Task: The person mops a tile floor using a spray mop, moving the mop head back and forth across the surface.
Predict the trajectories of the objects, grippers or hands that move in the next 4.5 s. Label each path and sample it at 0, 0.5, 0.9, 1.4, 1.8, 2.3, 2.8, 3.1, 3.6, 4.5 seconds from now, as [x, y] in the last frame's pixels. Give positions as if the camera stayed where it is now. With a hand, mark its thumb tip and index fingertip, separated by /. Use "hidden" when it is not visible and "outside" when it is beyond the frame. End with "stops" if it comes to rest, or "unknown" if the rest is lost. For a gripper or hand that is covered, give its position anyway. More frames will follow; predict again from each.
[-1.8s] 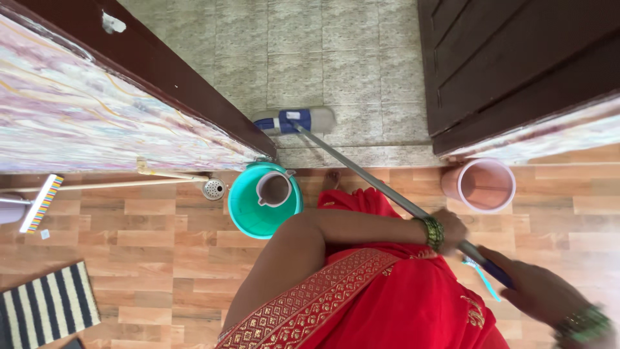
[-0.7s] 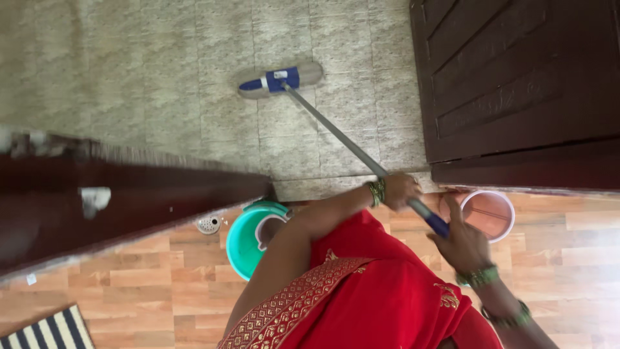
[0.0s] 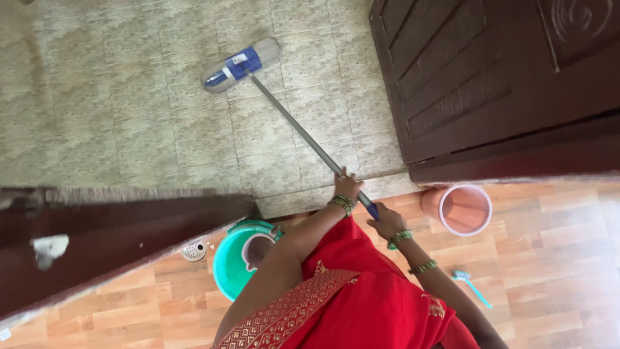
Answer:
flat spray mop with blue head and grey pole: [299, 129] [363, 215] [396, 251] [382, 198] [357, 97] [348, 110] [385, 204] [399, 248] [399, 215] [353, 98]
left hand: [361, 192]/[364, 181] [434, 318]/[448, 305] outside [443, 289]/[456, 291] [401, 182]/[417, 161] [387, 215]/[391, 202] [455, 335]/[482, 325] outside [457, 324]/[490, 321] [383, 190]/[390, 174]
right hand: [368, 222]/[376, 206] outside/[474, 334] outside [466, 334]/[474, 318] [407, 178]/[412, 164] [386, 207]/[393, 195] [465, 346]/[473, 328] outside [481, 345]/[491, 331] [386, 203]/[391, 185]

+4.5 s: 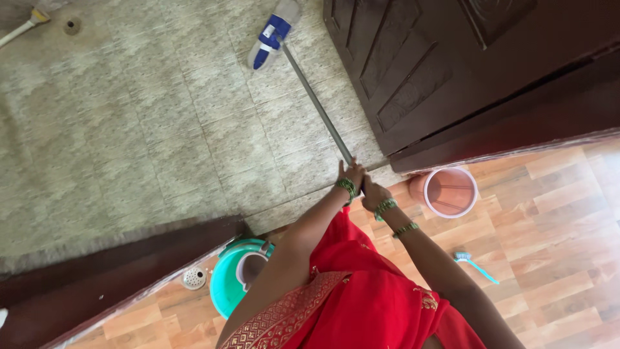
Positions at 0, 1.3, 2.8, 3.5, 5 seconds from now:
flat spray mop with blue head and grey pole: [315, 101] [373, 226] [338, 194] [361, 248] [292, 176]
left hand: [360, 184]/[365, 168] [455, 324]/[481, 330] [413, 256]/[411, 252] [460, 329]/[476, 326] [372, 215]/[371, 214]
right hand: [364, 197]/[367, 178] outside/[486, 339] [441, 310]/[416, 266] outside/[493, 339] [406, 257]/[375, 230]

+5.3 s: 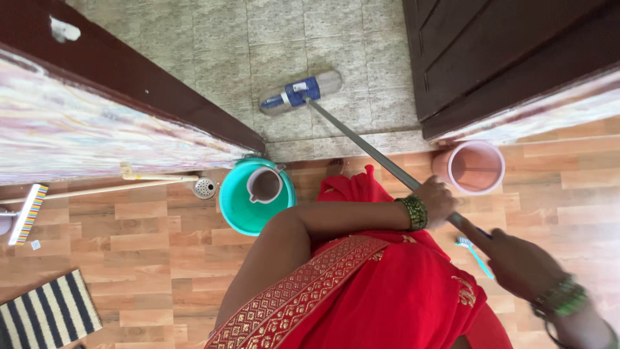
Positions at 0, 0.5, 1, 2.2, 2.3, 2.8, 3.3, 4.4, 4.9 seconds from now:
flat spray mop with blue head and grey pole: [362, 143] [373, 179] [343, 97] [368, 133] [382, 150] [403, 195] [380, 119] [380, 97] [421, 170]
left hand: [450, 210]/[443, 211] [462, 272]/[478, 269] [409, 164]/[410, 161] [447, 238]/[449, 204] [467, 257]/[471, 225] [481, 307]/[504, 301] [427, 210]/[441, 201] [417, 223]/[438, 188] [469, 291]/[498, 296]
right hand: [494, 258]/[459, 215] [504, 324]/[494, 274] [428, 192]/[429, 168] [465, 256]/[468, 228] [494, 282]/[499, 252] outside/[547, 324] [454, 238]/[463, 217] [430, 212]/[443, 197] [517, 320]/[528, 300]

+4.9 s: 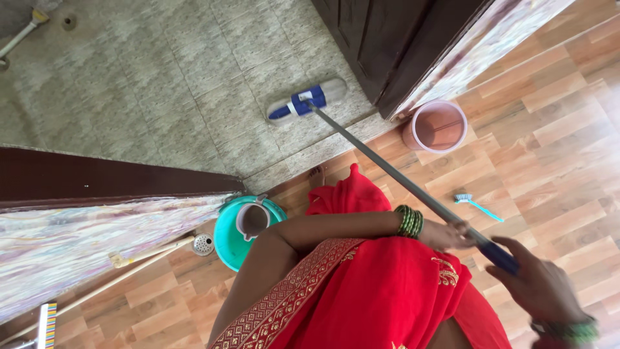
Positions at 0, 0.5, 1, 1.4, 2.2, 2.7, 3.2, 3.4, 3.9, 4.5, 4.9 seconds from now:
flat spray mop with blue head and grey pole: [369, 153] [373, 159] [332, 71] [299, 43] [369, 150] [373, 166] [337, 98] [317, 62] [293, 29] [293, 45] outside
left hand: [455, 250]/[483, 245] [451, 250]/[469, 238] [388, 137]/[400, 127] [348, 110]/[351, 96] [477, 254]/[494, 228] [479, 270]/[502, 255] [419, 179]/[433, 168] [390, 137]/[401, 133] [347, 86]/[341, 71] [337, 116]/[325, 107] [325, 35]/[320, 25]
right hand: [489, 266]/[496, 242] [483, 286]/[497, 254] [401, 151]/[409, 133] [351, 125]/[354, 101] [508, 270]/[507, 232] [506, 291]/[510, 260] [427, 182]/[428, 170] [388, 140]/[394, 131] [341, 103]/[347, 82] [339, 128]/[331, 113] [322, 55]/[318, 46]

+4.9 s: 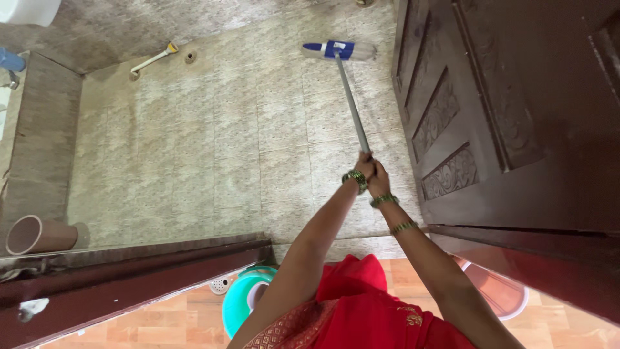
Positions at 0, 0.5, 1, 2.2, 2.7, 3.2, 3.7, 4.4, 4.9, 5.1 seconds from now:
flat spray mop with blue head and grey pole: [350, 98] [349, 107] [368, 184] [343, 186] [331, 104] [318, 116] [294, 215] [298, 220] [291, 159] [281, 130]
left hand: [378, 152]/[377, 140] [379, 193]/[382, 172] [433, 331]/[418, 317] [405, 306]/[406, 276] [381, 178]/[375, 172] [342, 194]/[337, 189] [360, 322]/[363, 300] outside/[372, 314] [355, 232]/[339, 221] [328, 195]/[321, 188]
right hand: [369, 169]/[368, 157] [364, 185]/[368, 166] [408, 315]/[414, 290] [379, 288]/[387, 262] [354, 176]/[359, 158] [328, 204]/[334, 189] [341, 316]/[341, 285] [356, 329]/[359, 290] [315, 234]/[326, 214] [299, 200]/[311, 189]

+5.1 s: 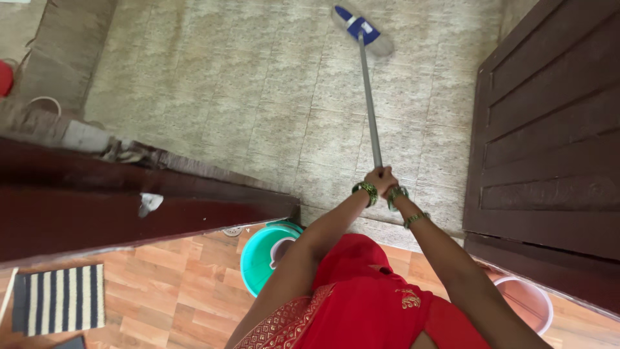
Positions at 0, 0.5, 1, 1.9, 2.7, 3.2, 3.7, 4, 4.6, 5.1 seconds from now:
flat spray mop with blue head and grey pole: [370, 98] [367, 91] [352, 169] [350, 198] [342, 92] [332, 101] [334, 168] [346, 231] [355, 249] [352, 242]
left hand: [397, 178]/[387, 169] [381, 169]/[378, 174] [396, 264]/[381, 252] [424, 313]/[400, 289] [377, 153]/[363, 151] [361, 173]/[341, 169] [381, 237]/[354, 232] [421, 318]/[400, 298] outside outside/[449, 340]
right hand: [366, 174]/[378, 166] [359, 174]/[368, 178] [372, 269]/[379, 253] [386, 310]/[382, 295] [365, 140]/[355, 154] [350, 160]/[343, 183] [367, 257]/[368, 232] [391, 341]/[393, 322] outside outside

